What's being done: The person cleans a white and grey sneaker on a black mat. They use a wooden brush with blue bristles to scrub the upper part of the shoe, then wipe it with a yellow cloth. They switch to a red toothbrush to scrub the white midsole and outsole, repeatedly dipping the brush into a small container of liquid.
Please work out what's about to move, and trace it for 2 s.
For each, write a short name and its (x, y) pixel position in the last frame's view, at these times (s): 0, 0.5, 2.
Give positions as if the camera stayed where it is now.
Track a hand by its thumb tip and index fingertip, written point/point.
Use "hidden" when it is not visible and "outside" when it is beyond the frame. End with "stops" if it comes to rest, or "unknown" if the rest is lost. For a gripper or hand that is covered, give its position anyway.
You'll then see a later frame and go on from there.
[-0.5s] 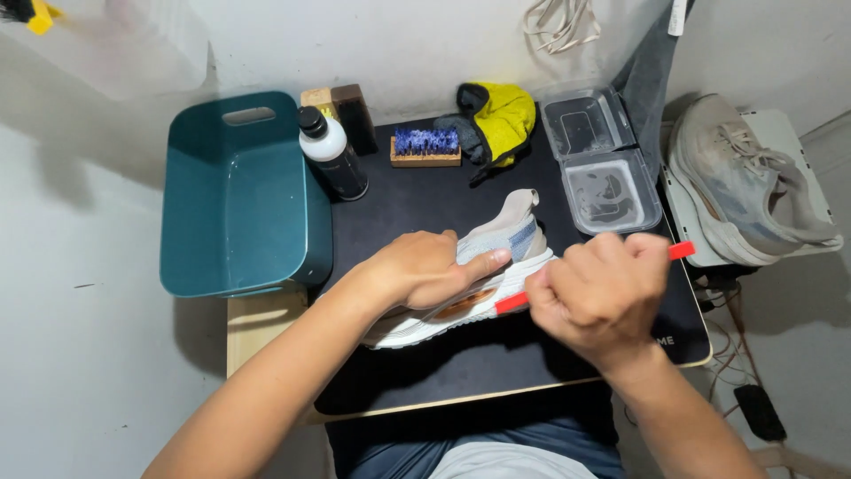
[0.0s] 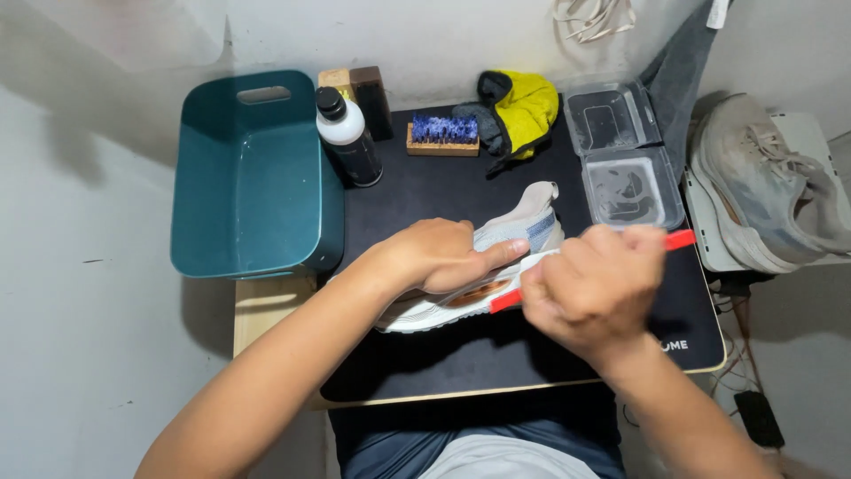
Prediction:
red toothbrush: (593, 271) (630, 243) (623, 227)
left hand: (528, 241)/(461, 274) (524, 237)/(461, 256) (517, 224)/(451, 239)
right hand: (552, 251)/(568, 292) (596, 225)/(601, 265) (574, 217)/(586, 241)

